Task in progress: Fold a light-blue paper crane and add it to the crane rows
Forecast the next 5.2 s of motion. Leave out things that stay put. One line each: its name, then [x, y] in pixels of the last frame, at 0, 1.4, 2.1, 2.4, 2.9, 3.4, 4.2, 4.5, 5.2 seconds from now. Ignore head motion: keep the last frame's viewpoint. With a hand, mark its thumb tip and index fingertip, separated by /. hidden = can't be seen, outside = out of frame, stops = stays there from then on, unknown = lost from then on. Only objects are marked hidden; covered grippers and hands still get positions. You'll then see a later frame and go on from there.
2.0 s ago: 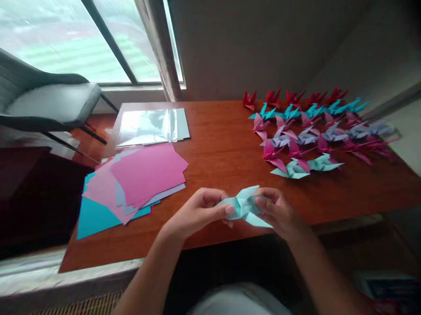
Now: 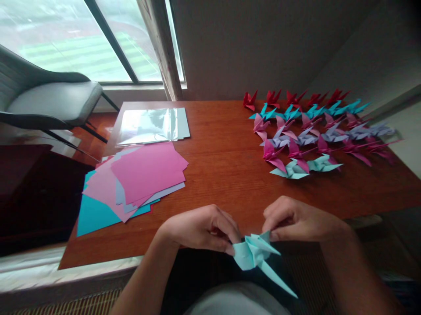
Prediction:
light-blue paper crane: [257, 251] [240, 204] [243, 207] [244, 217] [242, 211] [244, 203] [246, 201] [245, 201] [242, 205]
left hand: [241, 260]/[248, 269] [225, 197]/[223, 193] [238, 206]/[232, 214] [238, 225]/[233, 227] [232, 222]/[229, 224] [242, 211]/[235, 217] [240, 209]/[239, 214] [234, 205]/[239, 203] [236, 207]/[239, 199]
right hand: [267, 241]/[265, 249] [265, 196]/[264, 208] [251, 206]/[250, 210] [254, 213]/[257, 221] [257, 207]/[256, 219] [270, 183]/[267, 181] [268, 197]/[251, 187] [260, 198]/[247, 192] [254, 200]/[244, 195]

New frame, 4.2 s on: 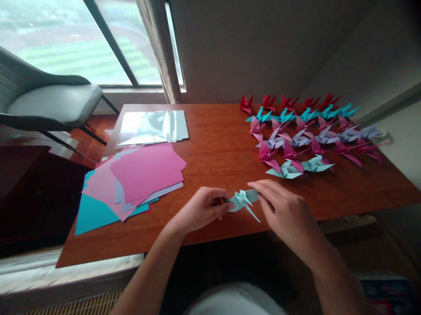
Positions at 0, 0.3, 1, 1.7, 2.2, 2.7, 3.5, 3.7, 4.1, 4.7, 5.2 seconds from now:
light-blue paper crane: [242, 199] [241, 200] [239, 203] [236, 204] [236, 202] [236, 201] [237, 211] [238, 213] [238, 207] [234, 204] [230, 199]
left hand: [236, 207]/[235, 212] [230, 204]/[235, 201] [233, 205]/[235, 198] [229, 201]/[225, 194] [233, 201]/[232, 196] [232, 200]/[231, 193] [216, 229]/[224, 223] [217, 229]/[225, 225] [217, 221]/[227, 216] [227, 196]/[225, 197] [222, 187]/[218, 190]
right hand: [263, 195]/[247, 186] [256, 197]/[243, 191] [250, 199]/[241, 194] [246, 199]/[247, 196] [244, 196]/[241, 191] [243, 196]/[239, 186] [253, 218]/[249, 221] [255, 219]/[252, 223] [254, 212]/[250, 214] [243, 194]/[240, 195] [244, 188]/[239, 189]

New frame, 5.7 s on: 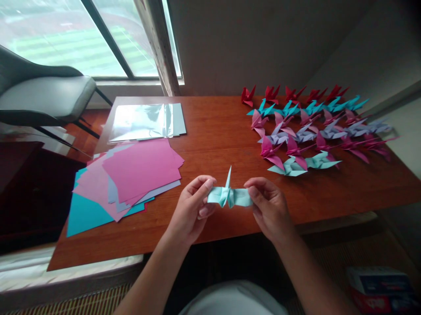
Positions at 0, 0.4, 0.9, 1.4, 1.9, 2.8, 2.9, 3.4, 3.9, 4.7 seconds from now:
light-blue paper crane: [228, 196] [225, 194] [222, 199] [225, 200] [232, 195] [223, 185] [221, 186] [232, 190] [241, 212] [240, 220]
left hand: [216, 180]/[214, 185] [215, 180]/[211, 187] [215, 181]/[209, 187] [218, 186]/[212, 191] [217, 184]/[221, 187] [217, 187]/[218, 187] [214, 187]/[215, 185] [227, 192]/[229, 191] [239, 201]/[235, 203] [244, 205]/[237, 208]
right hand: [247, 187]/[243, 189] [244, 189]/[242, 190] [234, 202]/[231, 194] [238, 196]/[235, 192] [253, 192]/[248, 187] [237, 203]/[237, 191] [248, 195]/[250, 179] [241, 192]/[238, 179] [243, 192]/[239, 191] [242, 196]/[238, 191]

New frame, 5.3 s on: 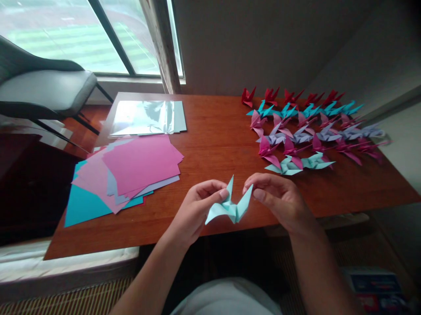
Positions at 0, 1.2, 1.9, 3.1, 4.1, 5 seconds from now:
light-blue paper crane: [232, 210] [234, 209] [235, 208] [233, 195] [235, 199] [239, 208]
left hand: [232, 191]/[229, 196] [234, 192]/[229, 195] [234, 195]/[230, 199] [229, 196]/[232, 194] [231, 198]/[235, 195] [233, 196]/[238, 200]
right hand: [252, 192]/[249, 190] [256, 176]/[249, 182] [249, 183]/[249, 187] [239, 190]/[237, 191] [238, 196]/[236, 197] [236, 195]/[236, 196]

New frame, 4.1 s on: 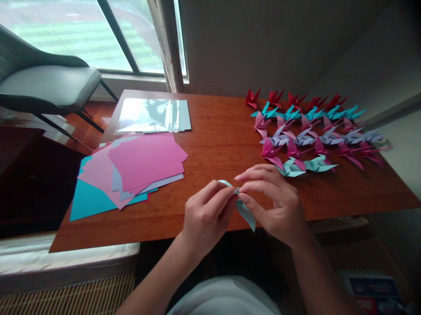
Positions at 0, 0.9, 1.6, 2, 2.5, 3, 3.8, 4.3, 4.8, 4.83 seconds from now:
light-blue paper crane: [239, 198] [243, 207] [241, 211] [244, 212] [245, 207] [244, 204] [244, 211] [247, 214] [250, 217] [251, 217]
left hand: [236, 197]/[239, 194] [238, 194]/[243, 199] [228, 197]/[235, 196] [231, 197]/[235, 198] [231, 196]/[234, 198] [227, 197]/[229, 199] [227, 198]/[232, 199] [232, 201]/[233, 205] [236, 201]/[233, 206] [236, 201]/[233, 207]
right hand: [243, 195]/[241, 196] [240, 194]/[241, 195] [239, 199]/[242, 197] [242, 199]/[242, 193] [243, 194]/[242, 194] [242, 194]/[239, 194] [242, 198]/[238, 187] [241, 197]/[239, 186] [241, 197]/[240, 181] [241, 197]/[240, 181]

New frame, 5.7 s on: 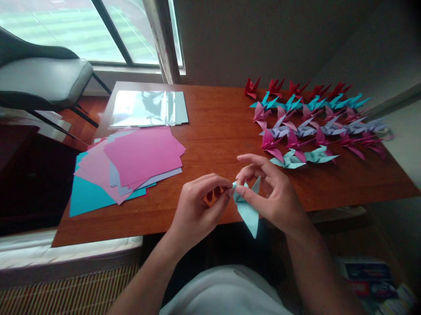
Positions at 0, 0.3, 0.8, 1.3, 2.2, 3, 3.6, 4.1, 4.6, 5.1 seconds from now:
light-blue paper crane: [245, 205] [242, 202] [241, 196] [242, 194] [236, 185] [228, 178] [229, 177] [231, 160] stops
left hand: [234, 192]/[234, 197] [228, 190]/[234, 196] [234, 187]/[232, 190] [238, 187]/[234, 188] [232, 178]/[230, 182] [199, 159]/[221, 155] [202, 155]/[229, 153] [191, 159]/[199, 152] [197, 165]/[200, 158] [229, 171]/[222, 164]
right hand: [237, 188]/[238, 161] [236, 189]/[236, 192] [240, 180]/[243, 187] [240, 178]/[243, 183] [235, 169]/[237, 173] [241, 171]/[237, 168] [242, 174]/[239, 174] [241, 155]/[238, 156] [255, 164]/[251, 164] [243, 158]/[240, 152]

